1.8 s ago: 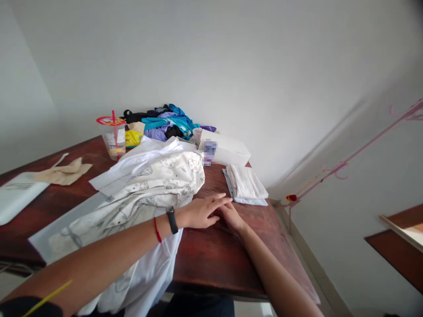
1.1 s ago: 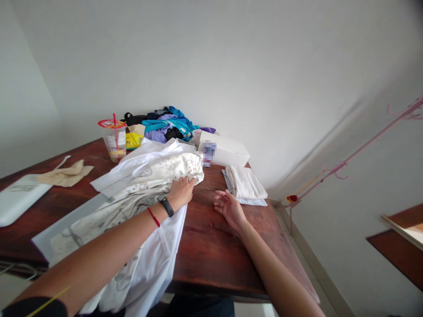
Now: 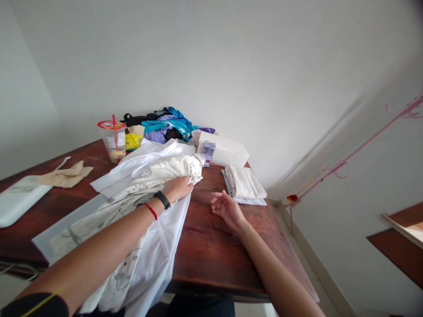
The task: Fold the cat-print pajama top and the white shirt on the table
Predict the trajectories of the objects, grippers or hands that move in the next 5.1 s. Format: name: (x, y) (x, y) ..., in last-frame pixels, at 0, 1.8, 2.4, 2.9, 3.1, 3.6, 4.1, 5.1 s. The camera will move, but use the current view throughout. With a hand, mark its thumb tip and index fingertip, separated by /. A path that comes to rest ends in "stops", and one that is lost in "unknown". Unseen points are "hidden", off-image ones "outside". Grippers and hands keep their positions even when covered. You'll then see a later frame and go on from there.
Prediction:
cat-print pajama top: (140, 201) (153, 202) (156, 200) (149, 203) stops
left hand: (190, 183)/(187, 185) (204, 221)/(206, 222) (222, 215)/(203, 238) (210, 197)/(192, 208) (211, 198)/(197, 203) (214, 204)/(207, 194) (204, 199)/(205, 195) (203, 199)/(205, 196)
right hand: (222, 191)/(214, 195) (214, 201)/(215, 202) (219, 198)/(211, 201) (224, 194)/(213, 196) (223, 195)/(212, 194) (222, 195)/(211, 192) (221, 197)/(212, 193) (220, 198)/(209, 195)

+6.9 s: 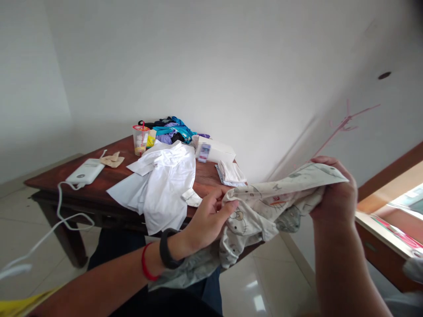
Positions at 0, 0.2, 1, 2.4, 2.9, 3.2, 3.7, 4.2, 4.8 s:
cat-print pajama top: (254, 222) (274, 226) (254, 218) (205, 205) (195, 216) (195, 218) (195, 227) (192, 225) (191, 225)
left hand: (241, 201)/(236, 203) (243, 185)/(243, 192) (215, 197)/(216, 200) (183, 152)/(174, 157) (180, 173)/(178, 169) (207, 201)/(210, 193) (214, 208)/(215, 197) (214, 204)/(213, 193) (213, 204)/(213, 195)
right hand: (313, 168)/(312, 162) (391, 188)/(378, 177) unknown

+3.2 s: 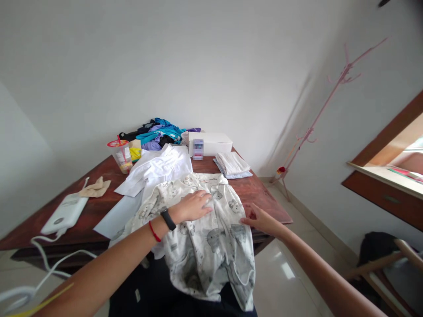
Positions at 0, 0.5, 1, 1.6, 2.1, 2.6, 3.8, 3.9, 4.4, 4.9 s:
cat-print pajama top: (202, 231) (204, 240) (202, 237) (200, 239) (198, 240) (202, 238) (209, 235) (208, 233) (206, 233) (210, 223)
left hand: (211, 208)/(212, 197) (221, 212)/(219, 198) (220, 208)/(216, 195) (219, 208)/(217, 197) (219, 208)/(218, 198) (220, 209)/(218, 197) (220, 210)/(217, 196) (220, 210)/(217, 196) (220, 211)/(217, 197) (193, 177)/(191, 173)

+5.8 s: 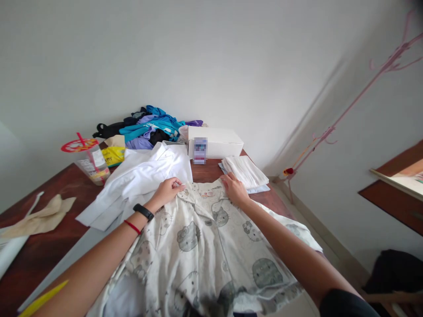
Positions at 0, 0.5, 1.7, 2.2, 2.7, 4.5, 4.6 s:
cat-print pajama top: (208, 251) (207, 250) (205, 252) (212, 251) (217, 257) (210, 259) (210, 255)
right hand: (224, 180)/(219, 178) (220, 187)/(212, 183) (289, 239)/(299, 226) (303, 225)/(308, 220) (314, 229)/(320, 223) (266, 257)/(254, 251) (277, 254)/(268, 244)

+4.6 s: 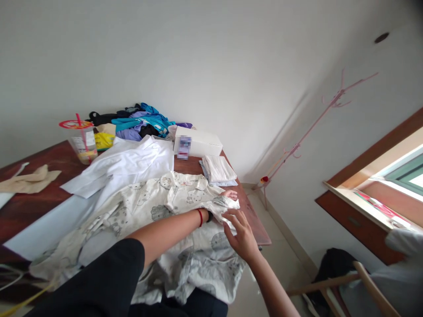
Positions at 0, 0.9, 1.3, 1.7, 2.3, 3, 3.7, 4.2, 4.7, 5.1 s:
cat-print pajama top: (175, 222) (176, 228) (170, 230) (174, 235) (179, 235) (180, 228) (183, 233) (186, 231) (184, 224) (184, 223)
right hand: (226, 223)/(220, 215) (229, 212)/(225, 212) (231, 211)/(228, 210) (231, 211)/(227, 209) (233, 198)/(232, 202) (219, 194)/(218, 195) (228, 183)/(229, 192) (224, 189)/(227, 196) (222, 188)/(223, 191) (177, 212)/(176, 207)

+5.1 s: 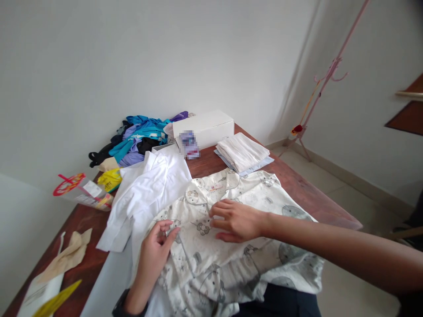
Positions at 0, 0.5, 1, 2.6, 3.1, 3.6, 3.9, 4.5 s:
cat-print pajama top: (231, 247) (238, 253) (244, 257) (236, 256) (238, 262) (236, 260) (235, 265) (238, 266)
left hand: (178, 228)/(173, 226) (175, 228)/(170, 224) (173, 229)/(172, 226) outside outside outside outside/(65, 294) (204, 214)/(210, 198)
right hand: (217, 239)/(213, 230) (202, 279)/(182, 259) (206, 216)/(206, 226) (204, 220)/(213, 227) (204, 222)/(214, 228) (205, 222)/(212, 228) (205, 222)/(211, 228) (209, 197)/(203, 197)

